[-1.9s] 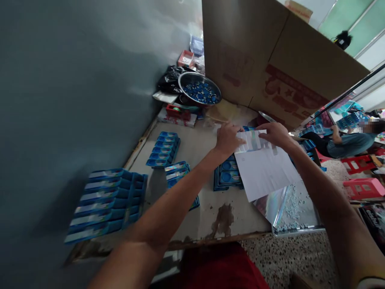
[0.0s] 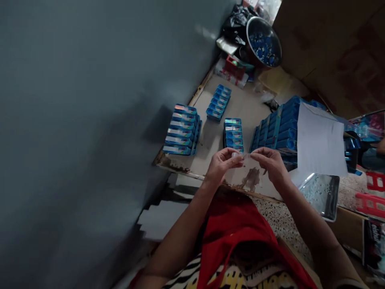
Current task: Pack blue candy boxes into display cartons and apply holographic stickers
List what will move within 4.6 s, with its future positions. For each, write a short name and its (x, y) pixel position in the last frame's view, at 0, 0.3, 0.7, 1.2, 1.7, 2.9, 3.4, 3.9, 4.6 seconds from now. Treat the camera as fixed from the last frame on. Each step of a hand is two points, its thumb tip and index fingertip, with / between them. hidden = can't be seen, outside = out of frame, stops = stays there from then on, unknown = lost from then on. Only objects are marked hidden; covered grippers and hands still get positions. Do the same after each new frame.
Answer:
white sticker backing sheet: (321, 140) (321, 140) (321, 140) (321, 140) (321, 140) (321, 140) (321, 140) (312, 145) (302, 149)
holographic sticker strip: (245, 155) (234, 149) (230, 135) stops
holographic sticker strip: hidden hidden (239, 147) (239, 148) (240, 146) (227, 143) (231, 142) stops
left hand: (241, 155)/(238, 156) (230, 146)/(229, 151) (226, 132)/(224, 136) (226, 133)/(225, 136) (226, 131)/(220, 137) (225, 141)/(220, 146) (229, 138)/(218, 137) unknown
right hand: (249, 154)/(252, 158) (239, 146)/(240, 150) (233, 133)/(235, 135) (233, 133)/(235, 136) (232, 130)/(243, 134) (233, 140)/(240, 137) (232, 155)/(240, 146) (349, 114)/(349, 108) (317, 123)/(312, 120)

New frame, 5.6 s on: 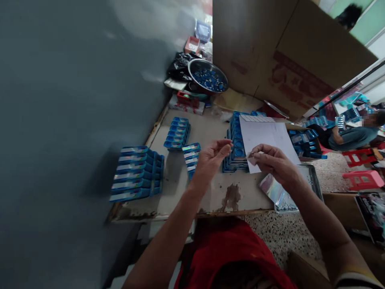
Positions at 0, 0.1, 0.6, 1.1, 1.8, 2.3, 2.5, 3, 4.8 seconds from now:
white sticker backing sheet: (268, 143) (268, 143) (268, 143) (268, 143) (268, 143) (268, 143) (268, 143) (268, 143) (263, 152)
holographic sticker strip: (251, 157) (249, 135) (264, 129) (266, 124) (237, 104) (190, 176) (193, 174) (193, 174) hidden
left hand: (234, 143)/(234, 142) (241, 136)/(241, 135) (265, 118)/(260, 125) (265, 122)/(258, 119) (234, 104)/(226, 102) (181, 177)/(173, 176) (184, 176)/(177, 174) (184, 176)/(178, 175) (250, 113)/(250, 110)
right hand: (253, 151)/(252, 153) (259, 147)/(255, 142) (275, 130)/(269, 132) (279, 122)/(274, 127) (246, 101)/(252, 107) (195, 170)/(198, 174) (198, 170)/(200, 173) (198, 170)/(201, 172) (255, 124)/(260, 116)

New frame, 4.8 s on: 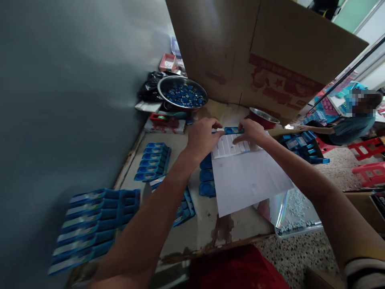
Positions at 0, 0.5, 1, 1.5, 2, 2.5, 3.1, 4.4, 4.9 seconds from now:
holographic sticker strip: hidden hidden hidden hidden hidden (255, 147) (172, 254) (178, 220) hidden
left hand: (223, 133)/(222, 129) (239, 150)/(238, 134) (238, 145)/(237, 136) (238, 145)/(236, 137) (238, 145)/(242, 138) (237, 145)/(242, 138) (127, 236)/(146, 229) (165, 221)/(164, 225) (166, 196)/(170, 190)
right hand: (235, 143)/(239, 132) (253, 139)/(251, 129) (251, 138)/(245, 129) (247, 140)/(245, 133) (251, 142)/(247, 137) (258, 149)/(259, 154) (172, 260)/(185, 256) (181, 216)/(196, 205) (172, 204)/(184, 210)

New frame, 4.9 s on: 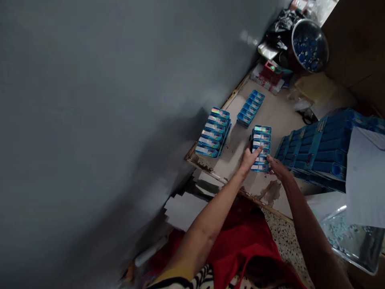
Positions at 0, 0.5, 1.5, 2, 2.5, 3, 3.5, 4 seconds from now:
blue carton of candy boxes: (261, 149) (245, 142) (217, 125) stops
holographic sticker strip: hidden hidden (254, 150) (253, 135) (254, 136) stops
left hand: (266, 146)/(260, 142) (250, 138)/(243, 125) (251, 147)/(248, 150) (252, 132)/(247, 135) (252, 133)/(247, 137) (245, 139)/(241, 139) (342, 130)/(326, 121) unknown

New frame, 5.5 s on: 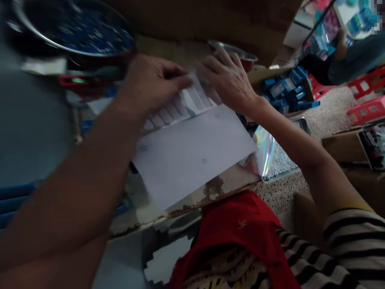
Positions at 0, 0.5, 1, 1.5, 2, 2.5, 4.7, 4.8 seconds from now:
white sticker backing sheet: (189, 144) (191, 142) (195, 146) (194, 149) (184, 133) stops
holographic sticker strip: hidden hidden hidden (205, 97) (166, 197) (138, 212) (138, 167) (138, 167)
right hand: (204, 76)/(200, 73) (203, 77)/(212, 97) (210, 67)/(209, 74) (207, 96)/(201, 93) (167, 227)/(186, 214) (138, 210)/(152, 205) (90, 181)/(121, 175) (95, 187)/(123, 175)

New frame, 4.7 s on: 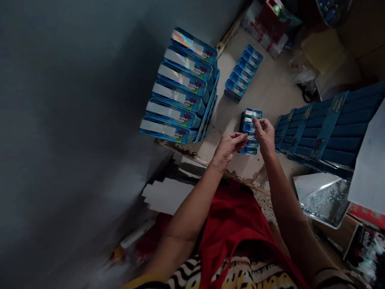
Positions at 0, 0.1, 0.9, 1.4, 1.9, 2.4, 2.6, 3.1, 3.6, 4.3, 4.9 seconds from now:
holographic sheet with white back: (311, 186) (311, 186) (311, 186) (311, 186) (311, 186) (311, 186) (311, 186) (311, 186) (311, 186) (345, 214) (326, 214)
holographic sticker strip: (251, 137) (248, 136) (245, 136) (247, 140) (247, 138) (247, 130) (245, 128) (246, 129) (246, 130) hidden hidden
left hand: (250, 133)/(245, 137) (248, 134)/(241, 137) (242, 131)/(236, 133) (244, 137)/(240, 140) (241, 133)/(242, 138) (243, 127)/(239, 129) (242, 125)/(238, 126) (242, 127)/(239, 128) (238, 150)/(235, 151) (335, 238)/(338, 239) (324, 210)/(321, 210)
right hand: (254, 117)/(256, 125) (251, 123)/(256, 125) (251, 138)/(249, 144) (253, 143)/(259, 141) (256, 139)/(261, 137) (253, 129)/(262, 128) (252, 126)/(260, 124) (252, 128)/(261, 124) (256, 159)/(260, 156) (360, 240)/(366, 236) (345, 226)/(340, 220)

